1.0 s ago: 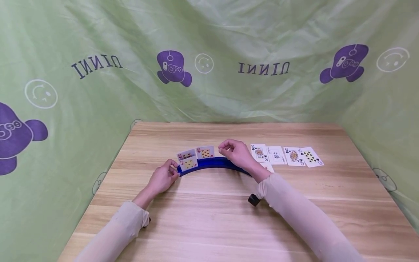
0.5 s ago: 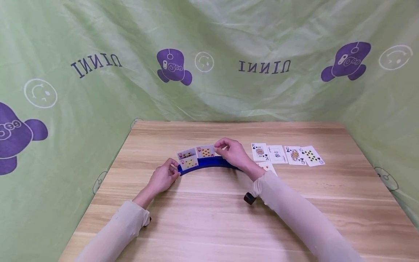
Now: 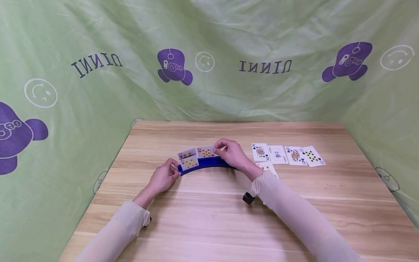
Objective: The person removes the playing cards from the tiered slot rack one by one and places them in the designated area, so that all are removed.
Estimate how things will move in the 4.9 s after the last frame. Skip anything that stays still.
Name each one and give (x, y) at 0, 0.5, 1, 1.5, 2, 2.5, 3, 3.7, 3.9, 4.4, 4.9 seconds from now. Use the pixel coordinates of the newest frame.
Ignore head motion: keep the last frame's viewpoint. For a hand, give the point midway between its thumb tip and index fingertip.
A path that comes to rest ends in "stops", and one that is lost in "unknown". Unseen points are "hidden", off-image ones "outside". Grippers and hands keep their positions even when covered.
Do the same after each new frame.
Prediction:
eight of hearts playing card: (207, 152) (211, 150) (217, 152) (225, 154) (236, 154) (247, 157) (257, 158) (272, 160) (276, 161) (285, 167) (287, 174)
right hand: (214, 150) (218, 147) (223, 147) (233, 148) (244, 149) (255, 150) (266, 150) (282, 153) (286, 154) (293, 159) (295, 165)

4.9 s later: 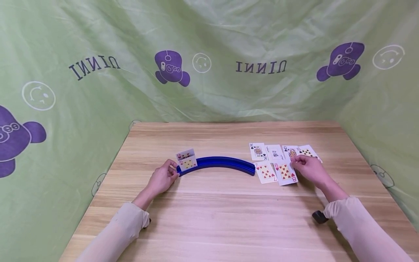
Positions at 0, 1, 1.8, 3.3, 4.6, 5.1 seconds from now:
right hand: (292, 163) (285, 162) (272, 159) (237, 156) (211, 157) (205, 158)

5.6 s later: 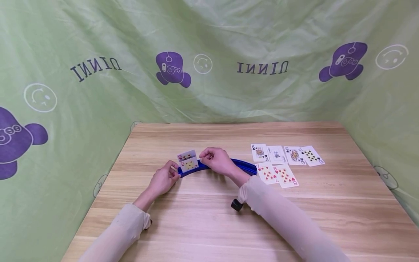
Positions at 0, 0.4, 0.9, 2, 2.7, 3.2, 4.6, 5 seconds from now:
five of diamonds playing card: (189, 164) (189, 164) (189, 164) (205, 168) (222, 165) (233, 166) (269, 165) (279, 165)
right hand: (200, 160) (198, 160) (197, 161) (208, 159) (225, 156) (236, 156) (276, 155) (287, 154)

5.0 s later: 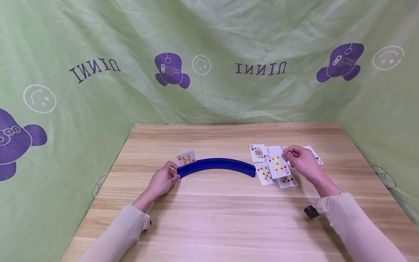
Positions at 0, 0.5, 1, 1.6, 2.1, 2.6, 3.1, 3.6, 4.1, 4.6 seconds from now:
five of diamonds playing card: (278, 164) (290, 166) (298, 169) (303, 172) (303, 175) stops
right hand: (285, 154) (297, 157) (305, 160) (310, 163) (313, 167) (303, 164) (295, 161) (284, 157) (271, 155) (258, 154)

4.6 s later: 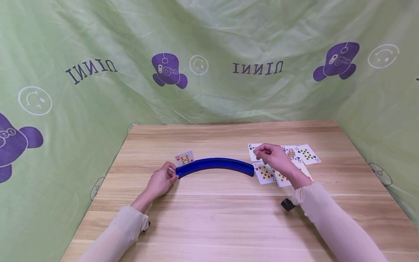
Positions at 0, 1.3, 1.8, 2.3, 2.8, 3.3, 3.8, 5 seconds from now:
nine of hearts playing card: (185, 158) (185, 158) (185, 158) (185, 158) (185, 158) (185, 158) (186, 158) (198, 155)
right hand: (256, 153) (224, 153) (216, 153) (208, 153) (200, 153) (194, 153) (192, 153) (204, 149)

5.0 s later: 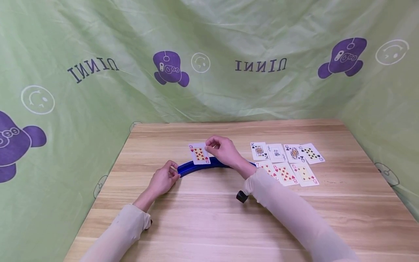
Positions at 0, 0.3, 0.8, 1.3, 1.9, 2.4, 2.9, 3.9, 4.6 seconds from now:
nine of hearts playing card: (200, 154) (206, 154) (217, 153) (230, 154) (243, 154) (256, 154) (268, 155) (290, 158) (307, 160)
right hand: (205, 148) (212, 148) (223, 146) (237, 146) (251, 147) (264, 147) (277, 146) (299, 149) (317, 151)

